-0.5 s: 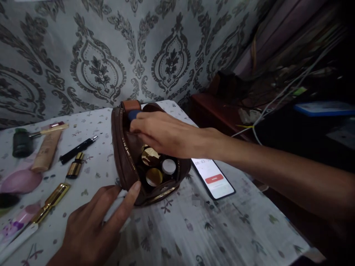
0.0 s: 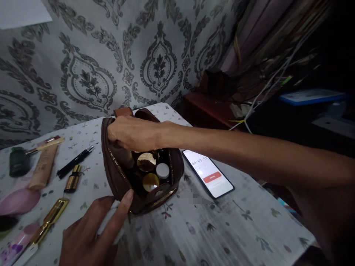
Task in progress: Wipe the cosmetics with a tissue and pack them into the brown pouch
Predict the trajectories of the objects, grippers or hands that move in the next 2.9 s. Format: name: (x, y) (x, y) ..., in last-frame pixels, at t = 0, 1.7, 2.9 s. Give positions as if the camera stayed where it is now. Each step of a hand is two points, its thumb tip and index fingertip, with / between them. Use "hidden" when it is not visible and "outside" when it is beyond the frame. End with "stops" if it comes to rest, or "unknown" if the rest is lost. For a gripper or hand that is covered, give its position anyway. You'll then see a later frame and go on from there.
white tissue: (110, 214) (112, 217) (111, 222)
left hand: (99, 222)/(128, 194) (100, 223)/(130, 196) (119, 247)/(130, 209)
right hand: (123, 138)/(124, 148) (130, 132)/(127, 135) (176, 210)/(157, 208)

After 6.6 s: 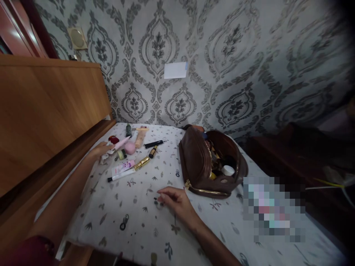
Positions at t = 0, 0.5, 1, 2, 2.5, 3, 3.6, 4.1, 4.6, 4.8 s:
pink cosmetic tube with silver cap: (121, 143) (150, 183) (159, 190) (155, 192) (160, 193) (148, 190) (162, 194) (161, 192) (150, 188) (163, 194)
white tissue: (105, 156) (127, 177) (135, 181) (138, 186) (149, 190) (151, 193) (154, 196) (149, 189) (154, 191) (156, 191)
left hand: (119, 144)/(112, 146) (135, 181)/(136, 177) (137, 181)/(137, 167) (139, 184)/(140, 177) (145, 191)/(151, 181) (164, 203)/(176, 197) (146, 195)/(158, 187) (148, 189)/(151, 179) (163, 207)/(176, 198) (147, 199)/(161, 189)
right hand: (159, 194)/(156, 194) (167, 184)/(160, 183) (164, 200)/(164, 180) (164, 200)/(164, 190) (161, 201)/(164, 191) (168, 203)/(168, 176) (165, 205)/(167, 188) (169, 202)/(167, 187) (169, 202)/(167, 176) (167, 202)/(166, 180)

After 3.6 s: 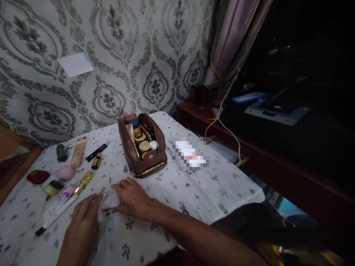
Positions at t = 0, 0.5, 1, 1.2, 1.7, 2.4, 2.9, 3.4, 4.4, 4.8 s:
pink cosmetic tube with silver cap: (110, 200) (106, 200) (90, 206) (109, 200) (99, 202) (99, 198) (91, 198) (103, 199) (110, 194) (98, 203)
white tissue: (101, 208) (89, 208) (95, 205) (98, 204) (82, 212) (80, 207) (105, 199) (100, 205) (89, 218) (83, 222)
left hand: (90, 215)/(103, 196) (87, 209)/(90, 195) (109, 214)/(120, 196) (90, 219)/(104, 197) (78, 213)/(84, 199) (78, 210)/(83, 196) (103, 210)/(110, 195) unknown
right hand: (115, 209)/(113, 191) (119, 203)/(113, 191) (121, 201)/(110, 179) (118, 204)/(109, 185) (110, 205)/(111, 204) (112, 196)/(112, 198) (115, 194)/(111, 198) (116, 198)/(114, 199) (113, 181)/(98, 176) (106, 187)/(96, 184)

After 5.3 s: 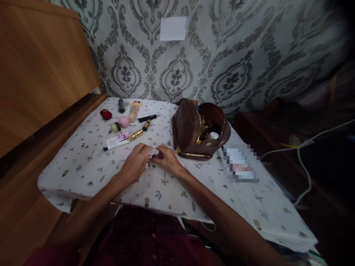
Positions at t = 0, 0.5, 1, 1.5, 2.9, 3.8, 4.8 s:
pink cosmetic tube with silver cap: (151, 154) (141, 157) (142, 156) (146, 158) (141, 162) (142, 163) (158, 157)
white tissue: (153, 152) (126, 154) (126, 156) (141, 160) (127, 169) (127, 168) (144, 162)
left hand: (148, 154)/(152, 149) (126, 151)/(129, 148) (126, 148)/(128, 145) (139, 156)/(143, 152) (130, 160)/(130, 157) (134, 164)/(130, 163) (147, 162)/(143, 166)
right hand: (152, 159)/(153, 156) (152, 163)/(151, 156) (152, 161)/(151, 155) (152, 163)/(153, 157) (149, 167)/(151, 161) (151, 168)/(149, 160) (159, 152)/(153, 151)

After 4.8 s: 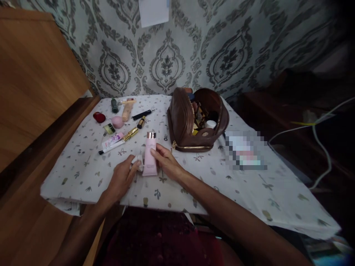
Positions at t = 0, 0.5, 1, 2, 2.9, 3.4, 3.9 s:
pink cosmetic tube with silver cap: (150, 156) (147, 161) (148, 160) (155, 151) (148, 164) (153, 153) (194, 119)
white tissue: (138, 163) (131, 146) (127, 145) (168, 159) (129, 140) (143, 133) (176, 133)
left hand: (140, 162)/(137, 166) (137, 143)/(137, 138) (132, 140)/(134, 139) (163, 176)/(176, 169) (131, 133)/(133, 137) (147, 148)/(144, 146) (192, 140)/(184, 136)
right hand: (150, 150)/(146, 149) (144, 160)/(139, 157) (148, 152)/(141, 159) (153, 146)/(149, 156) (143, 160)/(144, 157) (152, 148)/(153, 145) (196, 135)/(189, 124)

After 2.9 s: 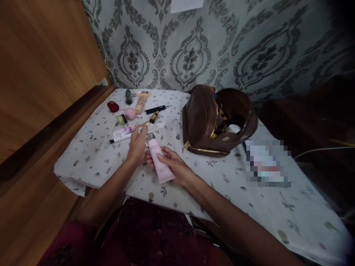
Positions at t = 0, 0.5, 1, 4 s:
pink cosmetic tube with silver cap: (160, 160) (162, 150) (192, 124) (196, 117)
white tissue: (142, 132) (158, 127) (198, 133) (176, 119)
left hand: (145, 126)/(147, 130) (161, 143)/(157, 140) (215, 142)/(205, 137) (177, 122)/(174, 124)
right hand: (156, 155)/(156, 152) (167, 144)/(167, 141) (224, 137)/(215, 124) (219, 103)/(227, 100)

